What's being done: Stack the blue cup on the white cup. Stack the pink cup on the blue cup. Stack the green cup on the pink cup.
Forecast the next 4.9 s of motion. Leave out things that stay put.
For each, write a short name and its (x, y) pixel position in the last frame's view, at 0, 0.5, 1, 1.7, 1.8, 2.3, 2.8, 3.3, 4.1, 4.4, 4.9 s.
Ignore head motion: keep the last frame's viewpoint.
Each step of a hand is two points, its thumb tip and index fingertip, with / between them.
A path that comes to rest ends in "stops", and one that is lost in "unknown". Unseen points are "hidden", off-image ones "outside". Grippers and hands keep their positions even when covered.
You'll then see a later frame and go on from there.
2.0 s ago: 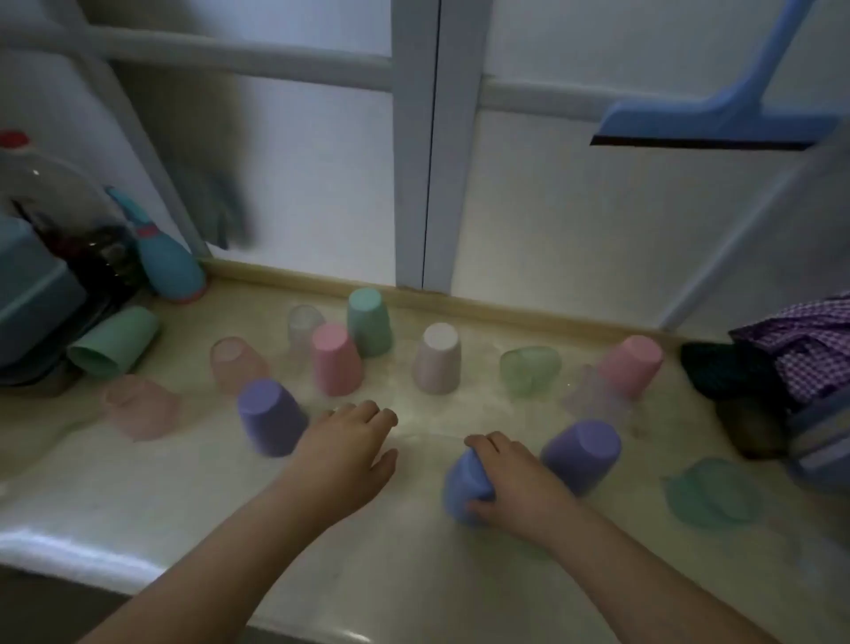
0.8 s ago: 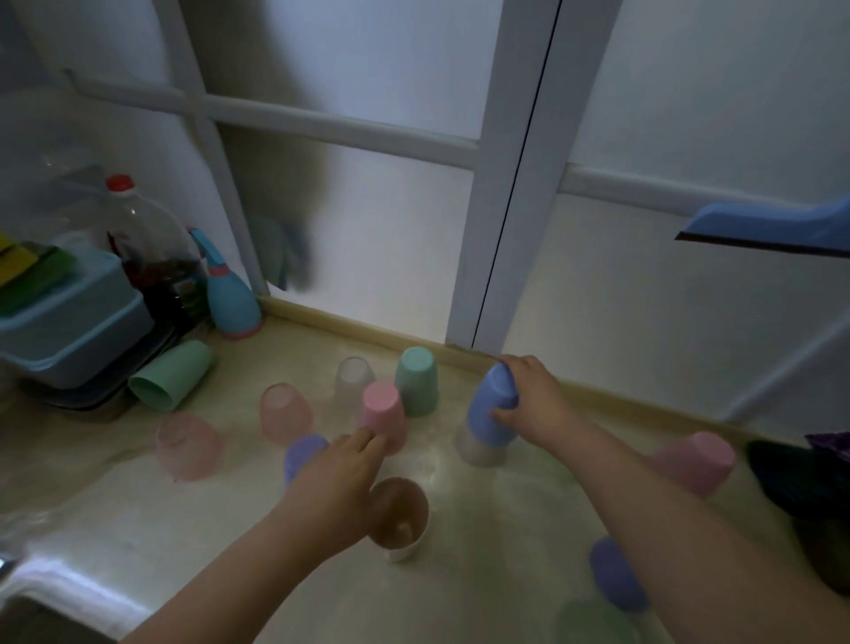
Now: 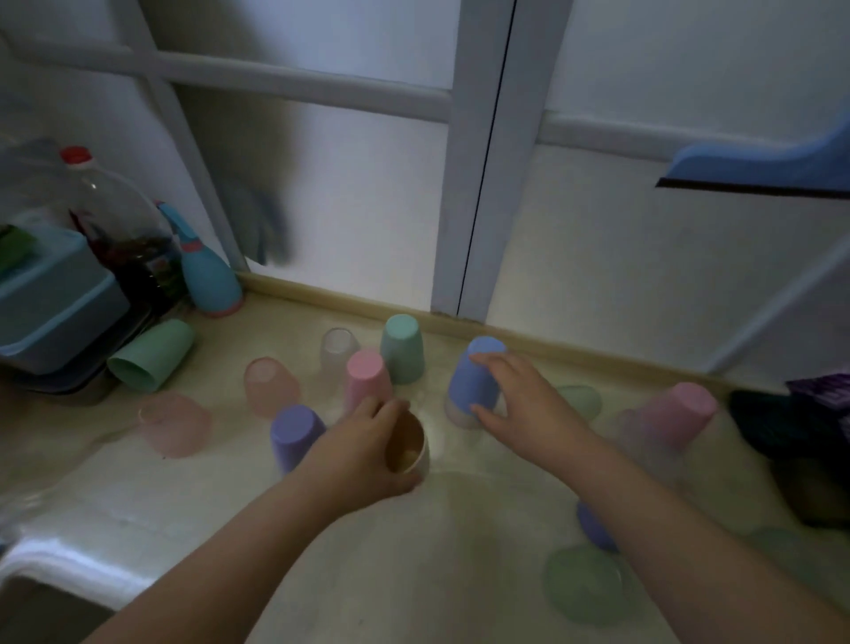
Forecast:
blue plastic cup: (474, 376) (469, 402) stops
white plastic cup: (408, 446) (462, 400) (503, 331) (481, 357) (479, 379) stops
pink plastic cup: (367, 378) (367, 378) (367, 378) (367, 378) (367, 378) (356, 385) (433, 276) (485, 336) (492, 355) stops
mint green plastic cup: (402, 348) (402, 348) (402, 348) (402, 348) (402, 348) (402, 348) (402, 348) (402, 348) (402, 348) (394, 347) (385, 327)
purple plastic cup: (296, 436) (296, 436) (296, 436) (296, 436) (296, 436) (296, 436) (296, 436) (296, 436) (303, 428) (311, 379) (318, 363)
left hand: (425, 470)/(412, 399) (447, 432)/(420, 361) (415, 396)/(401, 332) (362, 382)/(356, 338) (360, 379)/(352, 338) (304, 393)/(297, 356) (370, 353)/(366, 318) (365, 387)/(359, 350) (313, 442)/(295, 399) (326, 393)/(300, 354) (340, 373)/(314, 335)
right hand: (470, 404)/(468, 350) (475, 439)/(481, 372) (504, 345)/(525, 277) (459, 328)/(472, 281) (431, 338)/(435, 297) (357, 391)/(359, 352) (433, 286)/(441, 216) (476, 343)/(493, 287) (378, 382)/(392, 326) (376, 345)/(417, 297) (365, 327)/(389, 295)

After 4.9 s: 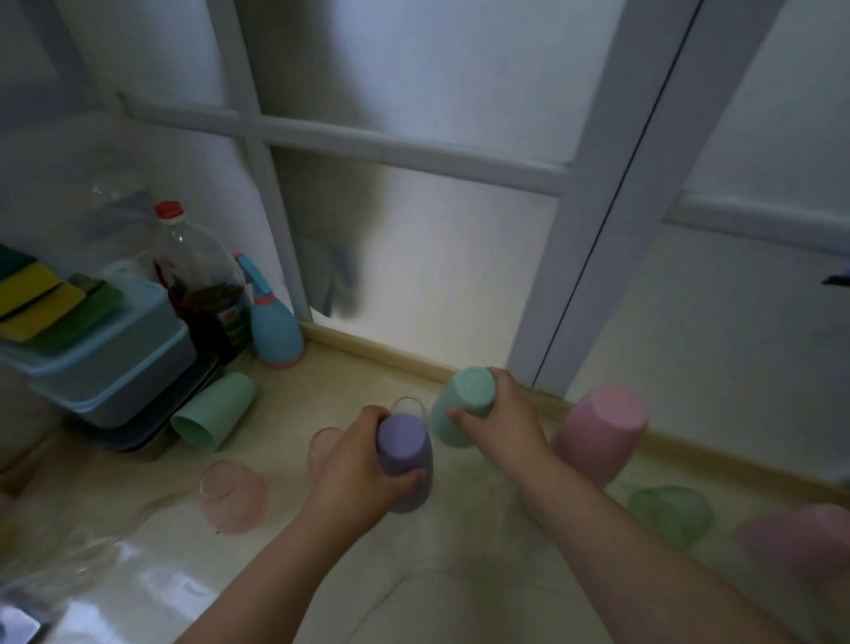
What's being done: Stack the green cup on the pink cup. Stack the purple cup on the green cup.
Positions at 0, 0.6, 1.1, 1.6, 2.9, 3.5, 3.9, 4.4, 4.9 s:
mint green plastic cup: (464, 405) (661, 357) (603, 404) (590, 442) stops
purple plastic cup: (405, 459) (495, 401) (520, 390) (620, 375) (617, 399) stops
pink plastic cup: (804, 539) (804, 539) (804, 539) (804, 539) (804, 539) (818, 544) outside outside (699, 312)
left hand: (430, 474)/(400, 423) (546, 420)/(520, 348) (569, 394)/(534, 335) (692, 387)/(643, 321) (839, 581)/(815, 522) outside/(823, 524) outside outside (770, 318)/(708, 236)
right hand: (450, 411)/(475, 374) (673, 350)/(706, 296) (617, 419)/(661, 350) (767, 476)/(772, 435) outside outside outside outside outside

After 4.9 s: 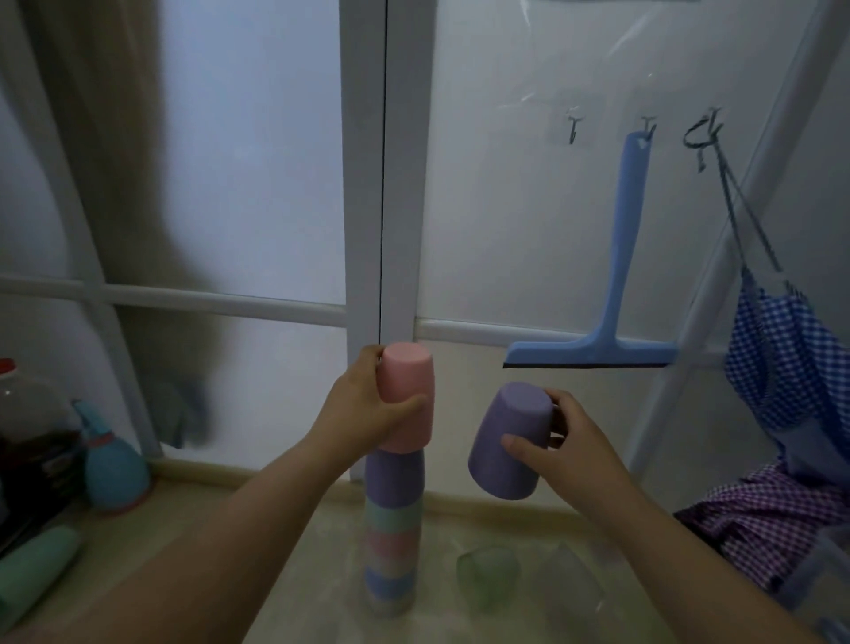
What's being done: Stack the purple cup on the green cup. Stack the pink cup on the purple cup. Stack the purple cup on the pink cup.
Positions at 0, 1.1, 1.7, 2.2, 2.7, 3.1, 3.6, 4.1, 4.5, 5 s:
pink plastic cup: (405, 396) (393, 457) stops
purple plastic cup: (510, 441) (396, 392) (394, 413) stops
mint green plastic cup: (35, 574) (35, 574) (35, 574) (35, 574) (35, 574) (45, 558) (66, 530) (193, 389) (401, 288) (399, 352)
left hand: (427, 394)/(396, 349) (282, 446)/(272, 405) (184, 494)/(180, 467) (18, 640)/(7, 619) outside (14, 579)/outside (53, 552)/(26, 528) (181, 431)/(160, 373) (306, 383)/(291, 342) (283, 412)/(279, 375)
right hand: (500, 440)/(524, 393) (382, 387)/(416, 342) (244, 456)/(253, 412) (154, 571)/(163, 526) (42, 579)/(62, 539) (42, 562)/(62, 531) (89, 533)/(105, 505) (145, 402)/(199, 359) (369, 294)/(414, 253) (373, 358)/(416, 321)

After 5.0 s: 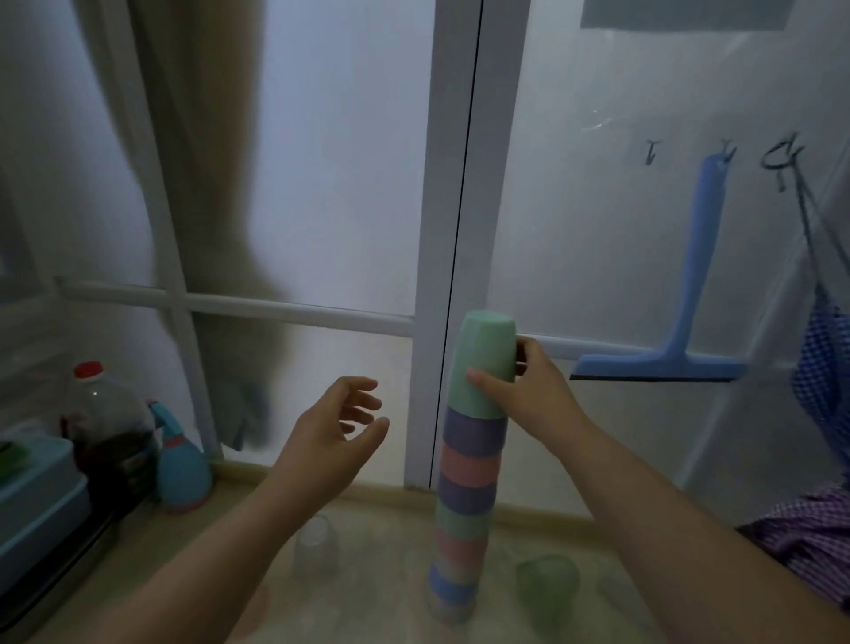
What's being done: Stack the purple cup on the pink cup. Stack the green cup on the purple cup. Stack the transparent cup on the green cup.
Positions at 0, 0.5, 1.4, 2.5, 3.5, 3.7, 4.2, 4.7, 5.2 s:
translucent green cup: (547, 590) (547, 590) (547, 590) (560, 572) outside outside stops
translucent green cup: hidden outside outside (673, 629) (616, 609) (574, 614) (563, 636) stops
clear plastic cup: (637, 585) (637, 585) (637, 585) (637, 585) (637, 585) (637, 585) (637, 585) (630, 582) (699, 577)
left hand: (389, 419)/(383, 384) (474, 545)/(475, 522) outside (577, 589)/(536, 553) outside/(529, 611) outside/(511, 613) (540, 629)/(533, 593) (604, 569)/(600, 545) (675, 594)/(678, 570)
right hand: (467, 369)/(499, 334) (554, 501)/(573, 474) outside outside/(662, 605) (607, 622)/(614, 563) (572, 631)/(572, 569) outside/(575, 579) (632, 605)/(647, 569) (692, 594)/(705, 560)

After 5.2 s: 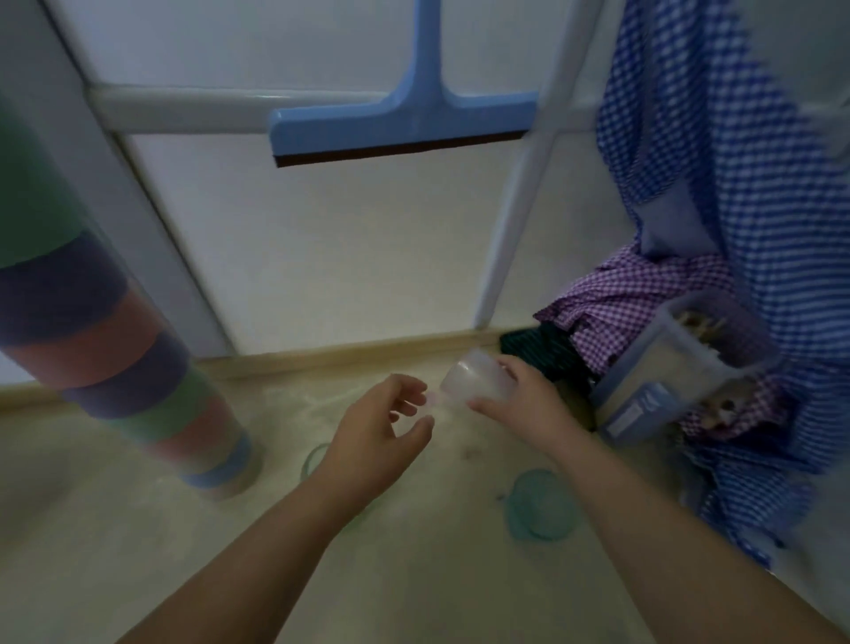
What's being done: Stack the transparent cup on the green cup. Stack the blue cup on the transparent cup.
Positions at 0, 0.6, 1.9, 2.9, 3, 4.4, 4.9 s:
translucent blue-green cup: (542, 505) (549, 508) (318, 442) (325, 469) (319, 477) hidden hidden
clear plastic cup: (478, 380) (636, 475) (412, 421) (355, 419) (332, 425) hidden hidden
left hand: (431, 418)/(431, 395) (559, 556)/(528, 450) (344, 493)/(297, 389) (339, 511)/(308, 422) (326, 513)/(287, 425) outside outside
right hand: (465, 401)/(488, 360) (616, 488)/(657, 453) (391, 445)/(424, 383) (346, 444)/(363, 361) (323, 445)/(332, 360) outside outside

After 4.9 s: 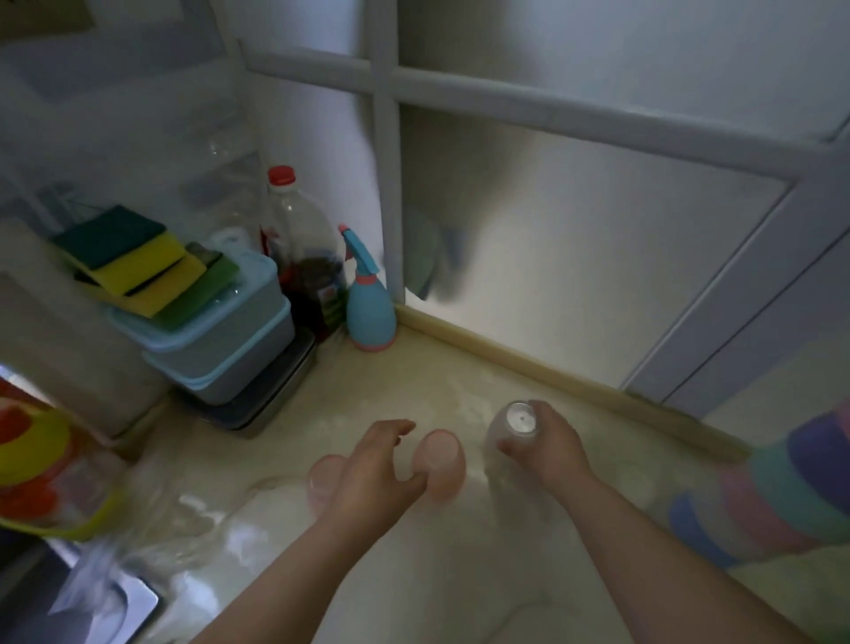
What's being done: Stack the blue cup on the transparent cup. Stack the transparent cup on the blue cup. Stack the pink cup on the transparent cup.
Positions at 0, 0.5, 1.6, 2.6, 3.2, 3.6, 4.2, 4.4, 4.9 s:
clear plastic cup: (513, 432) (568, 446) outside outside stops
translucent pink cup: (440, 463) (450, 463) outside outside outside outside stops
translucent pink cup: (328, 483) (328, 483) (328, 483) (328, 483) (328, 483) (328, 483) (328, 483) (342, 487) (505, 498)
left hand: (430, 469)/(415, 416) (484, 490)/(456, 440) outside outside outside (734, 632)/(710, 569) (334, 523)/(288, 453) (350, 502)/(314, 439) (542, 546)/(517, 455)
right hand: (497, 446)/(518, 411) (545, 466)/(573, 403) outside outside outside outside (433, 537)/(429, 504) (443, 530)/(439, 499) (618, 599)/(628, 559)

